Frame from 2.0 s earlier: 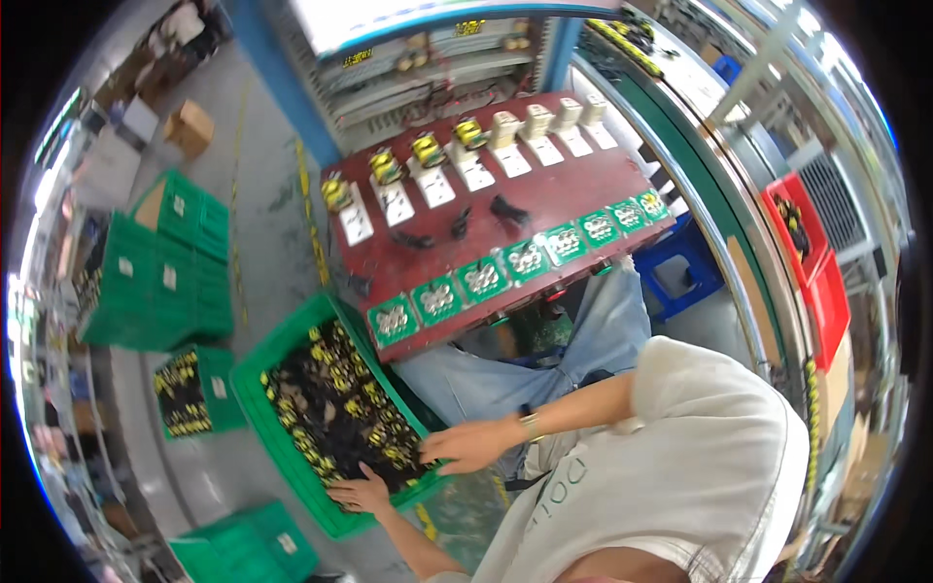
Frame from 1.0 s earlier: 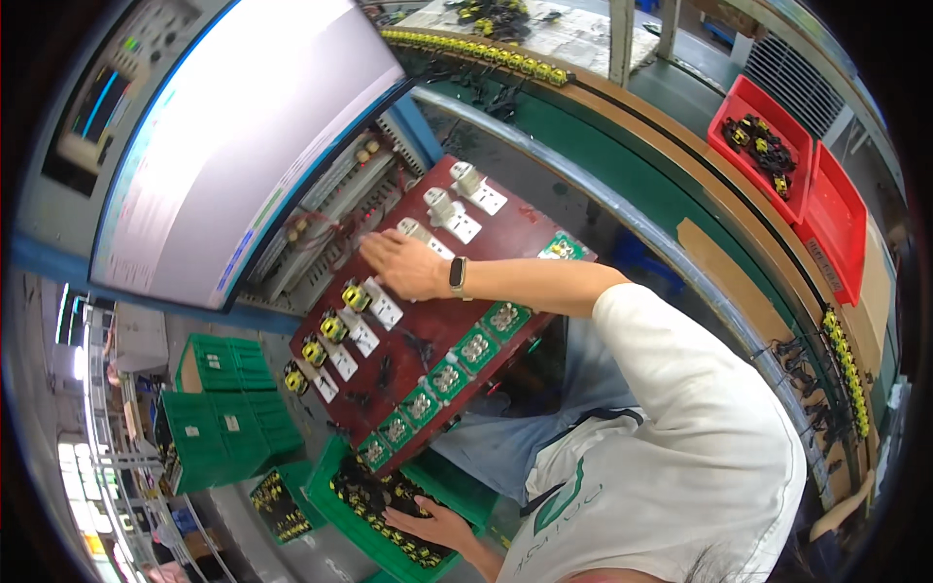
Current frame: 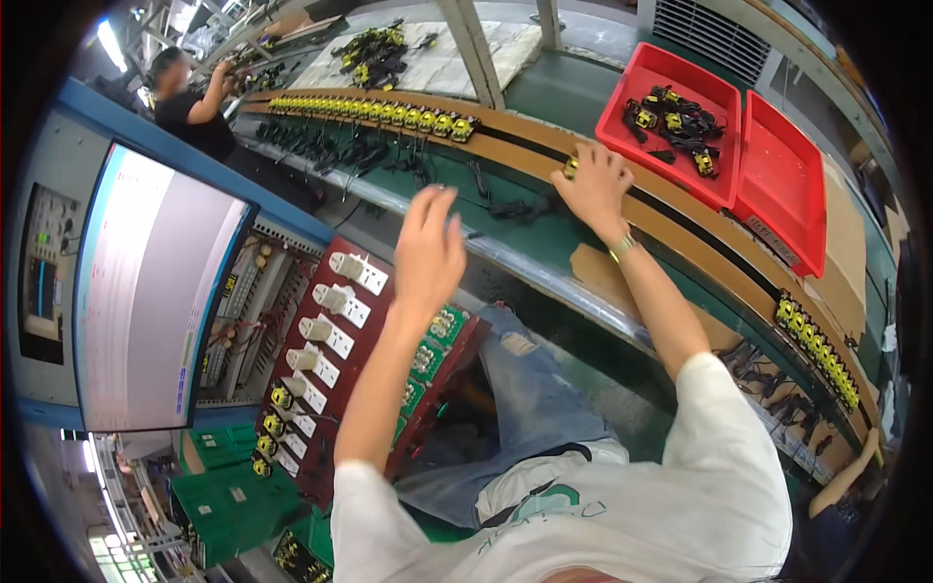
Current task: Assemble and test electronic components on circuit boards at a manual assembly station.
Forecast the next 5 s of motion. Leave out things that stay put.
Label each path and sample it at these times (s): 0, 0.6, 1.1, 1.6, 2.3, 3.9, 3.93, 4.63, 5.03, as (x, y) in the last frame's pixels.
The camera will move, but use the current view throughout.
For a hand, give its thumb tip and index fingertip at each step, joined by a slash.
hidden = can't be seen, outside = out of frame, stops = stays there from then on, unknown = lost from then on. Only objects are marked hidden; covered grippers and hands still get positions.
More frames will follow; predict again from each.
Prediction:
yellow adapter board with black cable: hidden hidden hidden (551, 184) (297, 366) (304, 353) (303, 353) (297, 360) (303, 345)
yellow adapter board with black cable: hidden (499, 142) (573, 157) (555, 167) (293, 352) (314, 329) stops
yellow adapter board with black cable: (573, 166) hidden hidden (657, 185) (325, 274) (328, 295) stops
yellow adapter board with black cable: hidden hidden hidden hidden (347, 265) (355, 242) stops
left hand: (455, 225)/(455, 195) (505, 143)/(502, 123) (575, 167)/(568, 141) (581, 182)/(558, 147) (298, 347)/(288, 337) (283, 333)/(290, 336) (285, 334)/(290, 336) (284, 330)/(300, 338) (303, 327)/(304, 340)
right hand: (560, 172)/(578, 149) (585, 181)/(610, 167) (600, 185)/(627, 171) (634, 191)/(653, 167) (328, 279)/(316, 271) (329, 241)/(331, 236) (331, 242)/(332, 237) (339, 246)/(353, 243) (334, 241)/(341, 240)

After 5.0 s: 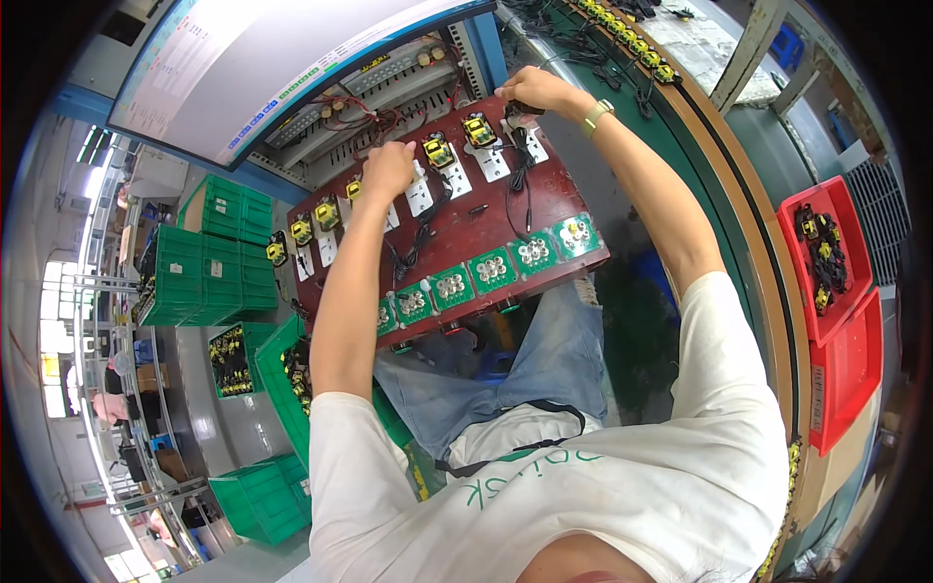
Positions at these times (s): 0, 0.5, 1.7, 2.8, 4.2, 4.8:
left hand: (409, 146)/(397, 160) (447, 234)/(431, 204) (466, 332)/(472, 324) (443, 267)/(441, 261) (528, 229)/(522, 223) (524, 219)/(521, 211)
right hand: (500, 92)/(501, 97) (495, 110)/(509, 110) (487, 196)/(485, 200) (498, 247)/(503, 243) (545, 197)/(561, 201) (584, 212)/(591, 211)

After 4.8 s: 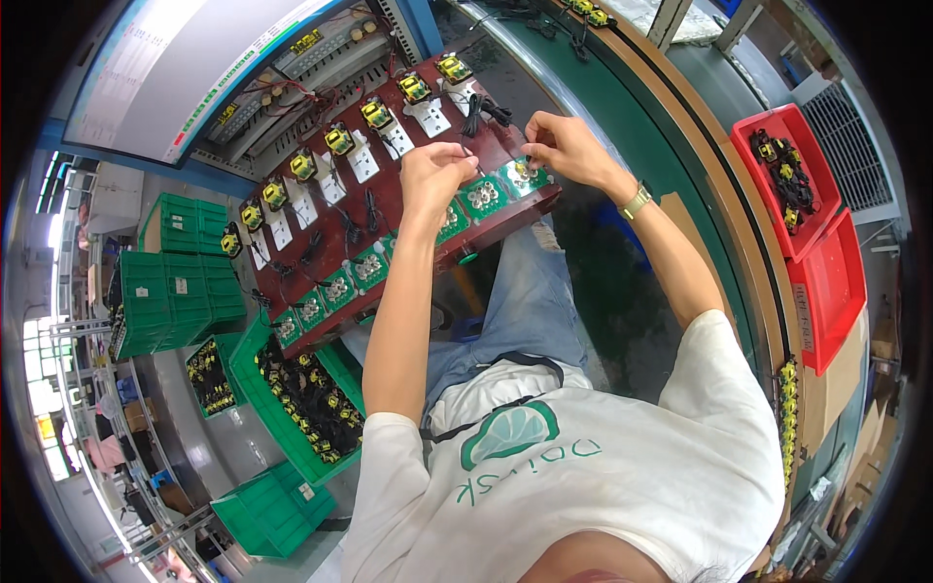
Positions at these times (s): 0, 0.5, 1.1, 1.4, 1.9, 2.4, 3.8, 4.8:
yellow adapter board with black cable: (251, 216) (251, 216) (251, 216) (251, 216) (251, 216) (251, 216) (246, 218) (229, 177)
yellow adapter board with black cable: (273, 194) (273, 194) (273, 194) (273, 194) (273, 194) (273, 194) hidden (251, 135)
yellow adapter board with black cable: (302, 166) (302, 166) (302, 166) (302, 166) (302, 166) (302, 166) (332, 136) (366, 181)
left hand: (471, 166)/(467, 160) (475, 190)/(476, 174) (480, 192)/(478, 177) (487, 196)/(483, 179) (432, 392)/(429, 386) (348, 281)/(333, 281) (289, 189)/(267, 190) (266, 126)/(235, 145)
right hand: (530, 151)/(538, 149) (534, 161)/(537, 152) (537, 165)/(539, 160) (538, 164)/(542, 160) (490, 270)/(492, 270) (385, 260)/(396, 250) (326, 152)/(327, 130) (341, 180)/(319, 173)

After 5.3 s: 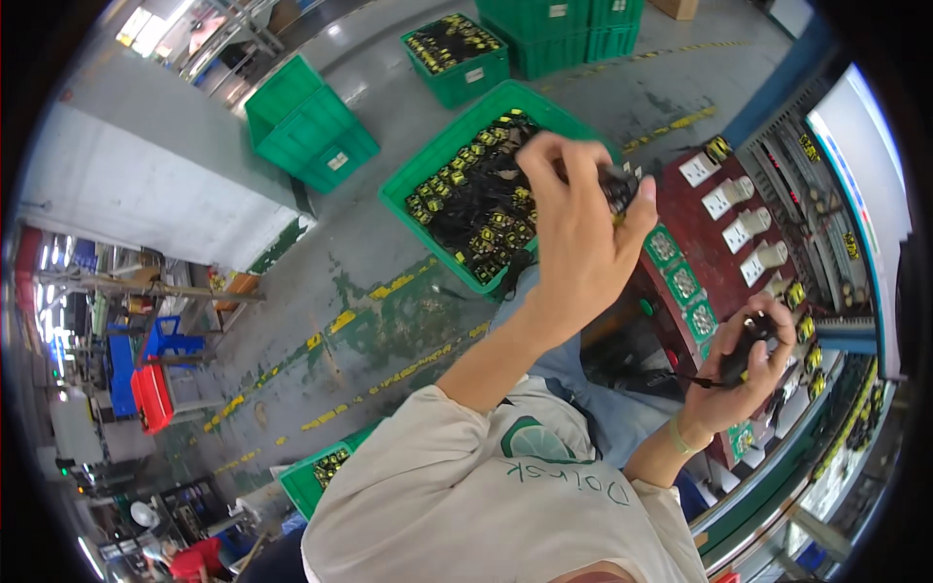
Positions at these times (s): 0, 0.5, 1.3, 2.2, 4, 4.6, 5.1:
yellow adapter board with black cable: (717, 149) (717, 149) (717, 149) (716, 143) outside hidden hidden
yellow adapter board with black cable: (571, 169) (476, 162) (459, 177) hidden hidden hidden hidden
yellow adapter board with black cable: (615, 189) (488, 146) (475, 165) hidden hidden hidden hidden
yellow adapter board with black cable: (751, 338) (556, 143) (499, 154) hidden hidden hidden hidden
yellow adapter board with black cable: hidden hidden hidden hidden hidden (841, 437) (763, 526)
left hand: (656, 193)/(624, 159) (506, 149)/(484, 158) (479, 166)/(467, 162) (646, 207)/(640, 200) (623, 478)/(630, 481) (549, 352)/(550, 351) (565, 371)/(568, 368)
right hand: (773, 356)/(782, 312) (556, 159)/(555, 140) (483, 169)/(486, 164) (707, 136)/(728, 151) outside (842, 434)/(834, 452) (767, 517)/(758, 531)

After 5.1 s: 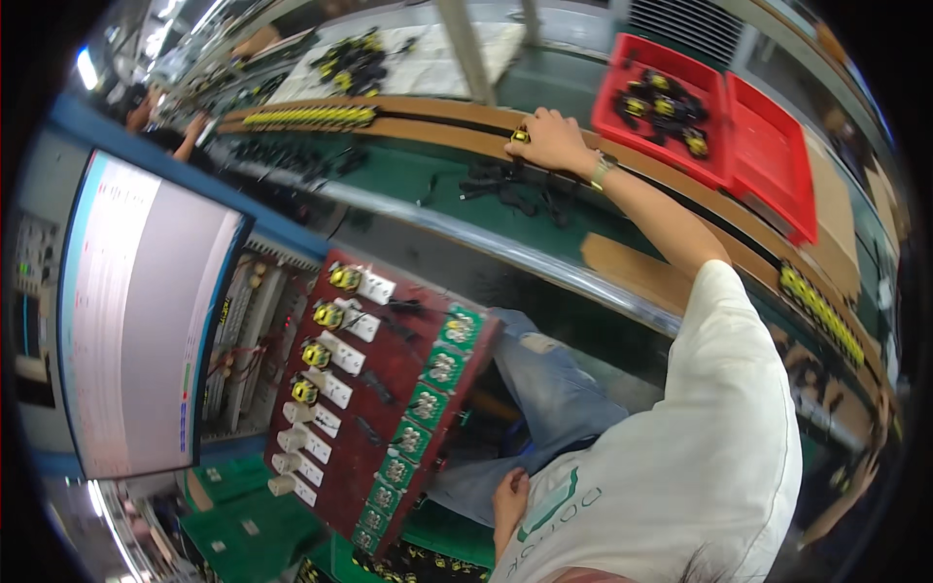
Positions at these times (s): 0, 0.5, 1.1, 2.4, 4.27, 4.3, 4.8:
yellow adapter board with black cable: hidden hidden hidden (328, 566) (276, 514) (277, 516) (276, 498)
yellow adapter board with black cable: (520, 137) (666, 193) (673, 199) (328, 530) (279, 488) stops
yellow adapter board with black cable: hidden (688, 206) (708, 217) (320, 480) (283, 468) stops
yellow adapter board with black cable: hidden hidden hidden (344, 463) (296, 394) (293, 398) (306, 380)
left hand: (524, 481)/(522, 473) (669, 233)/(675, 184) (671, 229)/(677, 186) (355, 525)/(312, 512) (250, 476)/(264, 475) (249, 477)/(265, 475) (253, 463)/(273, 460)
right hand: (509, 148)/(530, 131) (678, 215)/(689, 182) (695, 228)/(702, 197) (326, 462)/(315, 458) (286, 399)/(284, 391) (285, 401)/(284, 395) (303, 392)/(299, 380)

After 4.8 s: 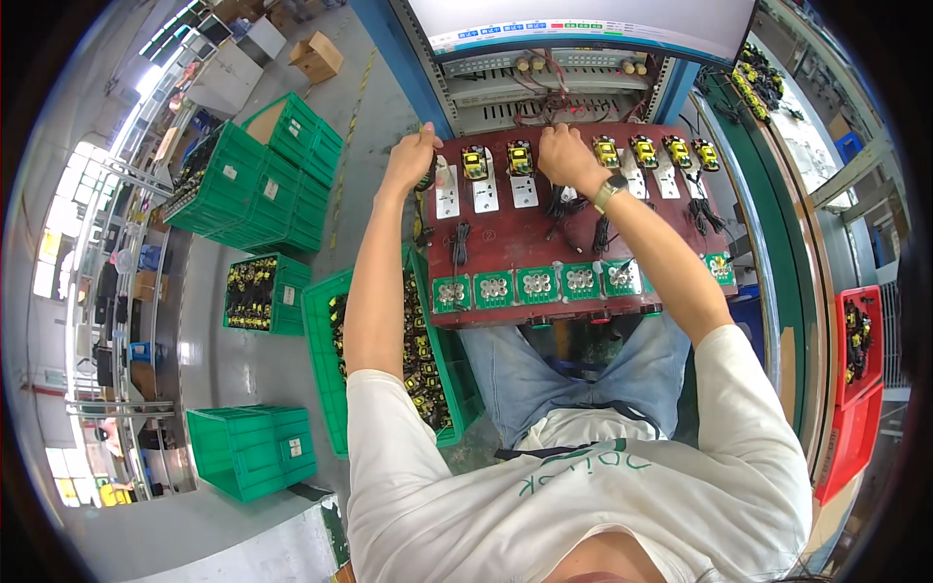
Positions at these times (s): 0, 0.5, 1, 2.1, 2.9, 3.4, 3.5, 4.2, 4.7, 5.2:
yellow adapter board with black cable: (426, 171) (433, 176) (409, 182) (435, 170) stops
yellow adapter board with black cable: (561, 149) (560, 149) (541, 148) (564, 150) stops
left hand: (429, 131)/(436, 152) (446, 135)/(434, 158) (407, 141)/(399, 149) (427, 250)/(426, 232) (420, 298)/(421, 285) (448, 286)/(442, 275) (448, 285)/(443, 275) (446, 286)/(442, 275) (531, 260)/(523, 256) (472, 260)/(489, 269)
right hand: (544, 150)/(550, 142) (547, 151)/(550, 142) (532, 152)/(533, 140) (522, 322)/(522, 308) (501, 262)/(500, 256) (496, 275)/(495, 268) (498, 276)/(497, 267) (570, 245)/(573, 238) (560, 259)/(566, 259) (546, 210)/(562, 221)

